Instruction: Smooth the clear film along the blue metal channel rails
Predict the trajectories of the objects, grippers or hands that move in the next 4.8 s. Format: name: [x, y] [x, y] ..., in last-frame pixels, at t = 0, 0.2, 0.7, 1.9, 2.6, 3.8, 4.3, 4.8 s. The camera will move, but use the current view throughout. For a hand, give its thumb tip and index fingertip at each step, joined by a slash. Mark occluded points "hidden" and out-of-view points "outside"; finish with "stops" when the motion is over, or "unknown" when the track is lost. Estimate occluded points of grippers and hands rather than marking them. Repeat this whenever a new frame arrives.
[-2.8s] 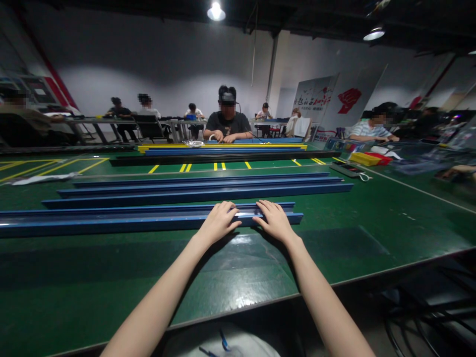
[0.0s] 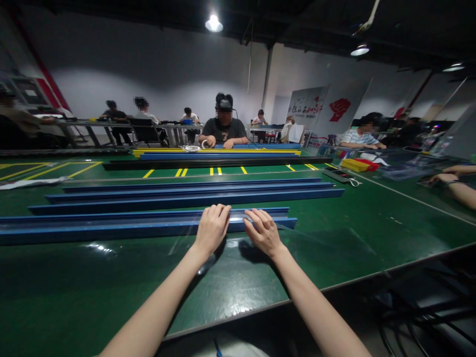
clear plastic film strip: [186, 239] [186, 237] [187, 232] [165, 231] [153, 225] [153, 223] stops
right hand: [248, 225]/[242, 222] [247, 224]/[241, 215] [247, 221]/[246, 210] [270, 213]/[270, 207] [257, 216]/[255, 213] [270, 210]/[269, 210] [264, 213]/[262, 209] [269, 211]/[268, 211]

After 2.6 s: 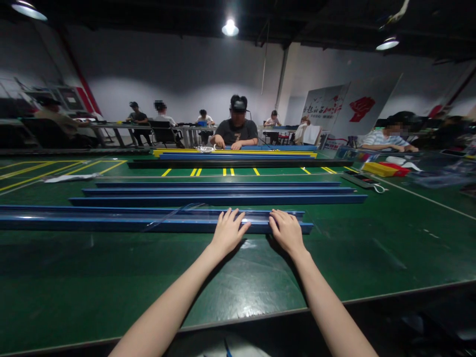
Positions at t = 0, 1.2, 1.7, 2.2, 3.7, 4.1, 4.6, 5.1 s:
left hand: [248, 224]/[245, 214] [244, 221]/[239, 213] [246, 224]/[244, 215] [245, 223]/[243, 215] [252, 231]/[252, 222] [245, 220]/[240, 222] [254, 233]/[256, 220] [253, 232]/[253, 222]
right hand: [270, 219]/[268, 215] [284, 214]/[283, 213] [278, 216]/[276, 212] [284, 215]/[282, 214] [279, 218]/[275, 214] [289, 213]/[287, 214] [275, 219]/[273, 215] [277, 218]/[274, 214]

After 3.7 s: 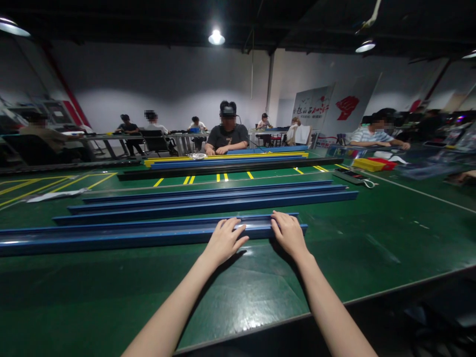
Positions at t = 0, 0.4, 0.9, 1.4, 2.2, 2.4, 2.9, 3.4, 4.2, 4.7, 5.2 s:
clear plastic film strip: [162, 234] [164, 234] [168, 235] [169, 234] [168, 232] [168, 233] [167, 232] [166, 232] [173, 231] stops
left hand: [246, 237]/[246, 228] [239, 226]/[234, 229] [249, 239]/[250, 226] [248, 238]/[248, 228] [244, 233]/[244, 225] [248, 239]/[249, 227] [242, 229]/[239, 232] [240, 228]/[239, 224] [248, 239]/[250, 228] [246, 236]/[245, 230] [245, 234]/[243, 226]
right hand: [273, 221]/[270, 218] [283, 216]/[282, 217] [269, 222]/[267, 219] [271, 221]/[268, 217] [273, 220]/[273, 220] [267, 224]/[265, 220] [275, 219]/[272, 218] [275, 219]/[275, 220] [270, 222]/[267, 220] stops

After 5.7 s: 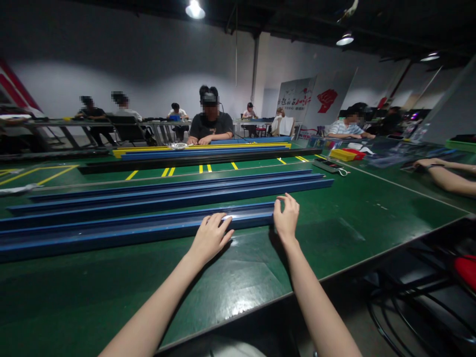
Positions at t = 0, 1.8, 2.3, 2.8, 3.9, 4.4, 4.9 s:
clear plastic film strip: [147, 229] [157, 228] stops
left hand: [231, 230]/[232, 219] [254, 223]/[253, 214] [259, 226]/[258, 214] [256, 224]/[260, 217] [254, 223]/[254, 219] stops
right hand: [278, 201]/[276, 199] [290, 200]/[286, 203] [287, 202]/[287, 207] [282, 204]/[286, 211] stops

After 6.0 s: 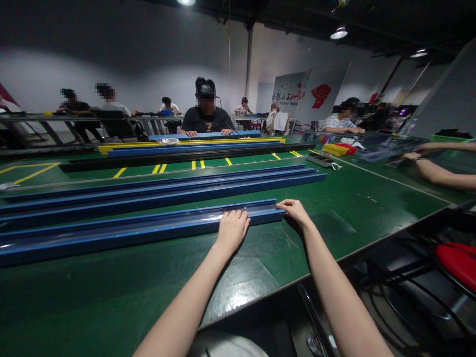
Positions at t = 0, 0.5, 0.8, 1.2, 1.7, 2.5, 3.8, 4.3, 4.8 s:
left hand: [249, 219]/[247, 217] [249, 219]/[246, 218] [249, 219]/[246, 218] [249, 219]/[246, 217] [249, 219]/[243, 220] [249, 219]/[243, 219] [249, 218]/[240, 218] [246, 220]/[240, 219] [234, 226]/[231, 220]
right hand: [276, 205]/[277, 208] [276, 206]/[278, 209] [277, 206]/[277, 209] [277, 205]/[277, 208] [276, 206]/[276, 208] [278, 202]/[280, 205] [278, 202]/[279, 205] [281, 199]/[279, 203] [253, 218]/[256, 218]

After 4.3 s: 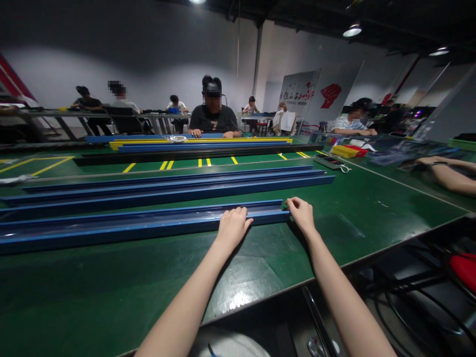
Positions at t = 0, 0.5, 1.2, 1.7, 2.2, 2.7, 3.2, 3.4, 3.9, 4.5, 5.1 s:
clear plastic film strip: [151, 218] [149, 219] [143, 221] [141, 221] [140, 222] [138, 222] [138, 222] [139, 222] [139, 222] [153, 221] [155, 220]
blue metal channel rail: [148, 222] [148, 222] [148, 222] [148, 222] [148, 222] [148, 222] [148, 222] [148, 222] [125, 226] [137, 225] [140, 225]
left hand: [251, 220]/[245, 218] [239, 225]/[236, 218] [227, 227]/[222, 223] [227, 227]/[221, 224] [227, 227]/[221, 223] [226, 227]/[222, 220] [224, 222]/[220, 221] stops
right hand: [287, 200]/[285, 204] [258, 218]/[262, 218] [255, 220]/[260, 218] [255, 220]/[261, 219] [251, 217]/[254, 216] [238, 220]/[242, 216] [237, 221]/[245, 220] [238, 221]/[247, 219] [239, 220]/[248, 219] [260, 213]/[267, 216] [248, 215]/[255, 218]

